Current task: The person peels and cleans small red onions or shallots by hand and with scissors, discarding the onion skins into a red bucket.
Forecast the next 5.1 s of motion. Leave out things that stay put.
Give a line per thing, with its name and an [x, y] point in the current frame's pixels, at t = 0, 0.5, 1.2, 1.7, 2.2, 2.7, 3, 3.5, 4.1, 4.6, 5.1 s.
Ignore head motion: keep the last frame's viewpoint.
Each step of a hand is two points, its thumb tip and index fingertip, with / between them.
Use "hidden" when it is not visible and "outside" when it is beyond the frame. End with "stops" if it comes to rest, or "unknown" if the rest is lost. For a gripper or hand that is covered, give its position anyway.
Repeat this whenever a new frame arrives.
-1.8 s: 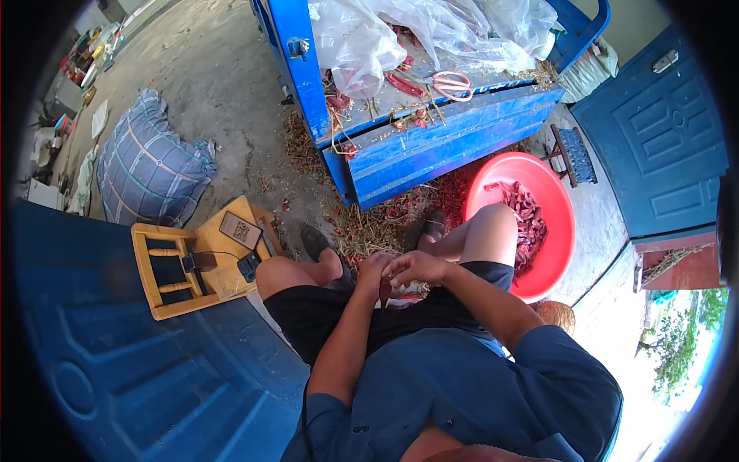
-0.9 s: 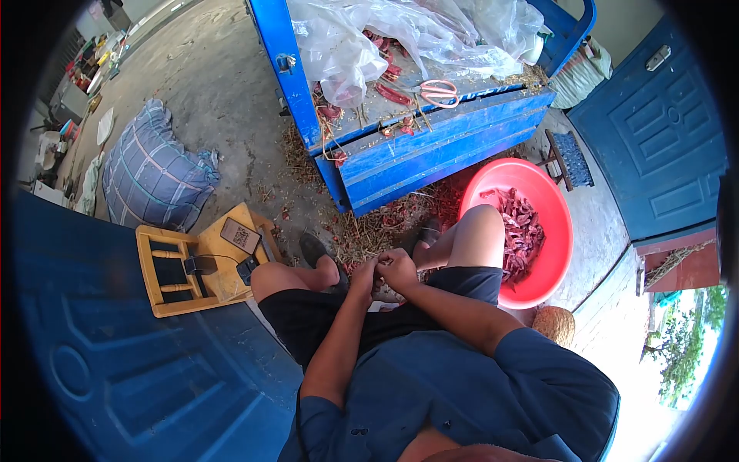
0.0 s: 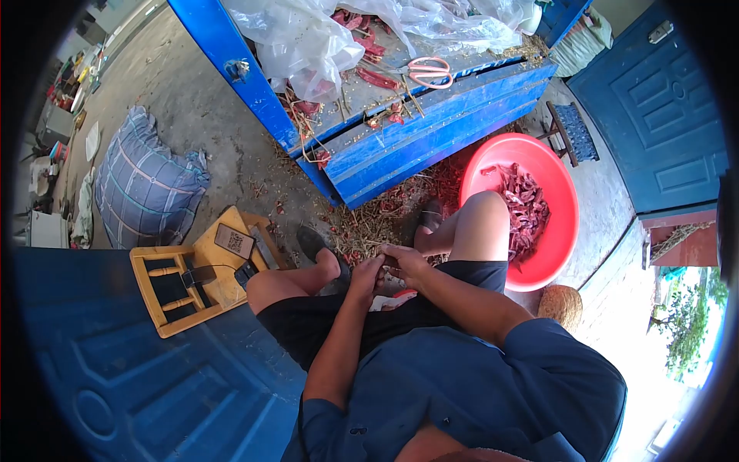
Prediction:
dried red chili pepper: [382, 267] [389, 258] [358, 251] [368, 255] [498, 185] hidden hidden hidden hidden hidden hidden
long dried red chili pepper: [375, 79] [375, 79] [375, 79] [375, 79] [375, 79] [378, 79] [393, 75] [376, 303] hidden hidden hidden
left hand: [379, 255]/[380, 264] [389, 257]/[391, 262] [357, 256]/[360, 254] [372, 259]/[373, 259] [387, 260]/[386, 264] [370, 262]/[369, 267] [372, 261]/[371, 265] [383, 271]/[386, 274] [373, 263]/[385, 274] [380, 270]/[384, 277] [380, 270]/[385, 273]
right hand: [386, 244]/[383, 250] [390, 247]/[399, 247] [398, 223]/[391, 216] [375, 253]/[373, 249] [514, 179]/[517, 175] [388, 88]/[399, 75] [411, 94]/[415, 87] [398, 300]/[389, 295] [389, 291]/[385, 280] [387, 277]/[392, 273] [386, 265]/[385, 267]

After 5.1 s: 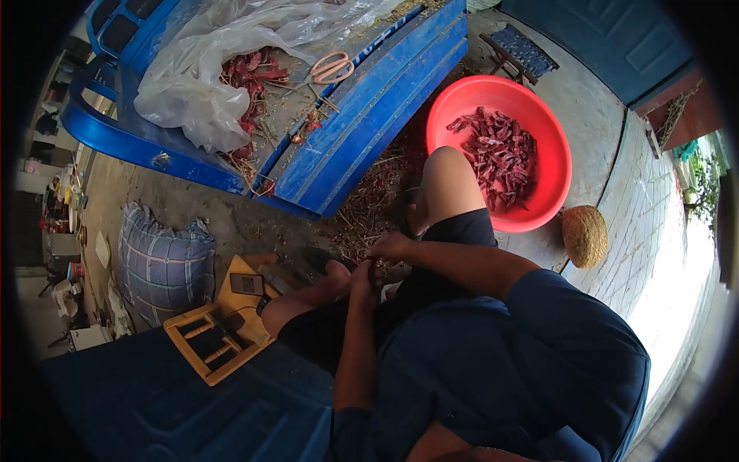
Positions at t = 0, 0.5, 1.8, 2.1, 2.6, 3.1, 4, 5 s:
long dried red chili pepper: hidden [365, 258] [356, 238] [357, 232] [369, 247] [351, 254] [364, 248] [365, 245]
left hand: [367, 262]/[373, 262] [358, 256]/[367, 253] [346, 253]/[348, 248] [346, 251]/[347, 244] [356, 262]/[357, 256] [336, 266]/[335, 261] [364, 261]/[364, 256] [367, 261]/[367, 256]
right hand: [369, 255]/[372, 257] [356, 246]/[361, 247] [346, 227]/[350, 231] [352, 218]/[350, 222] [368, 246]/[368, 238] [369, 232]/[352, 219] [361, 252]/[350, 243] [361, 240]/[356, 234]

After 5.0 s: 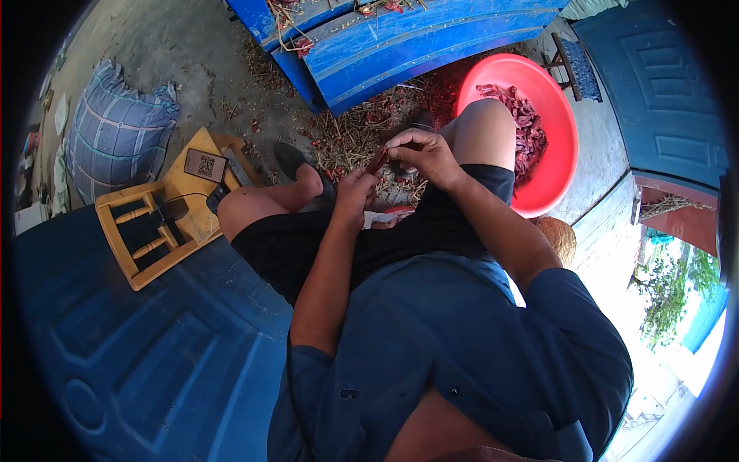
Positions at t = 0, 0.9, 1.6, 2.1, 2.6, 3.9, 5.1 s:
long dried red chili pepper: [378, 161] [375, 162] [477, 77] hidden hidden hidden hidden
dried red chili pepper: hidden hidden hidden outside outside [363, 204] [370, 175]
left hand: [377, 179]/[378, 174] [374, 177]/[378, 168] [372, 176]/[372, 172] [380, 170]/[381, 168] [360, 166]/[360, 163] [361, 179]/[370, 177] [369, 177]/[374, 175]
right hand: [392, 153]/[388, 144] [390, 150]/[387, 153] [496, 85]/[484, 89] [476, 12]/[476, 4] outside [371, 206]/[364, 197] [370, 162]/[368, 172]

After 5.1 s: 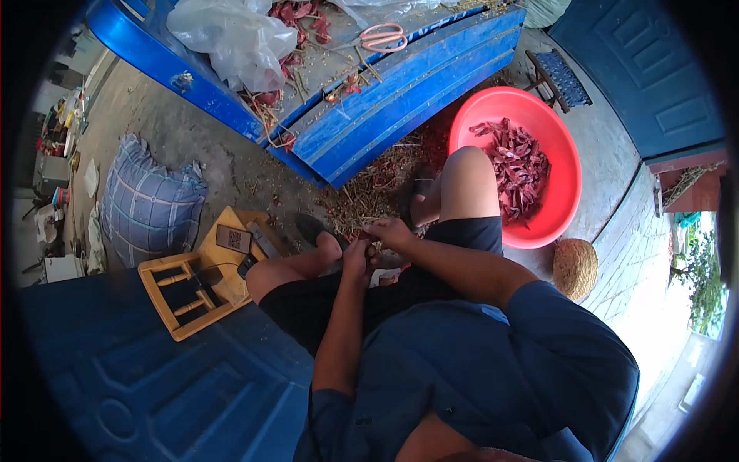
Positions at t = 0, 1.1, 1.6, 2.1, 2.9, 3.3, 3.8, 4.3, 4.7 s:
dried red chili pepper: [368, 238] [345, 219] [352, 220] [346, 226] [498, 128] hidden hidden hidden hidden
left hand: [367, 240]/[372, 238] [349, 225]/[358, 220] [354, 227]/[360, 222] [348, 233]/[353, 229] [368, 234]/[372, 235] [366, 230]/[368, 232] [351, 229]/[353, 229] [359, 231]/[361, 234] [363, 233]/[363, 237]
right hand: [366, 228]/[367, 235] [351, 216]/[356, 213] [357, 208]/[365, 211] [370, 196]/[358, 178] [517, 129]/[521, 114] [304, 117]/[296, 109] [306, 76]/[300, 72] [328, 57]/[326, 43] [332, 59]/[332, 55]

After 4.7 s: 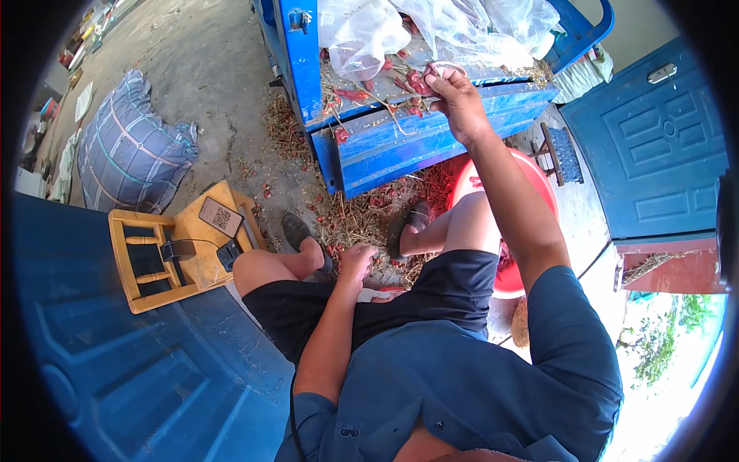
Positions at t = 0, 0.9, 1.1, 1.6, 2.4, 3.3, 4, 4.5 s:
small bunch of dried chili pieces: [420, 83] [373, 261] [373, 266] [365, 274] [381, 259] [379, 254] [367, 269] [383, 265]
right hand: [430, 80]/[428, 76] [377, 267]/[380, 261] [381, 269]/[382, 264] [367, 278]/[370, 277] [385, 243]/[386, 247] [383, 255]/[384, 240] [430, 231]/[429, 221] [401, 271]/[396, 261]

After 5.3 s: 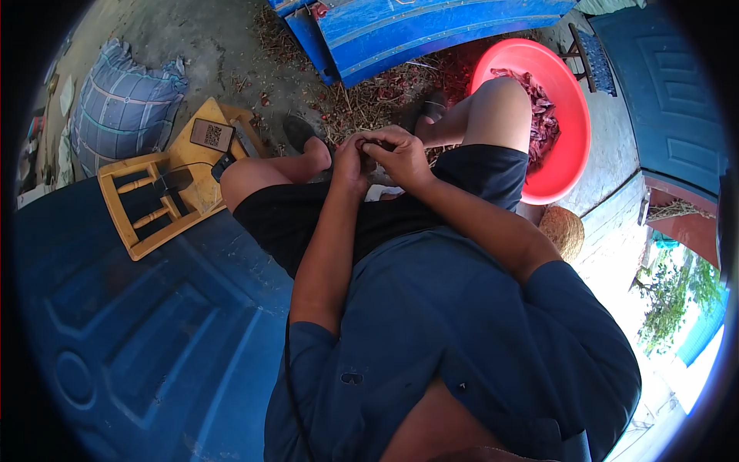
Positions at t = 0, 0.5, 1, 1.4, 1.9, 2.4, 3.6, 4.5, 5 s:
slender dried red chili pepper: outside outside outside outside outside outside outside [515, 7] hidden
right hand: [369, 147]/[366, 138] [365, 146]/[366, 140] [367, 145]/[364, 142] [377, 139]/[372, 138] [375, 140]/[372, 140] [373, 134]/[374, 127] outside [512, 11]/[522, 20] outside

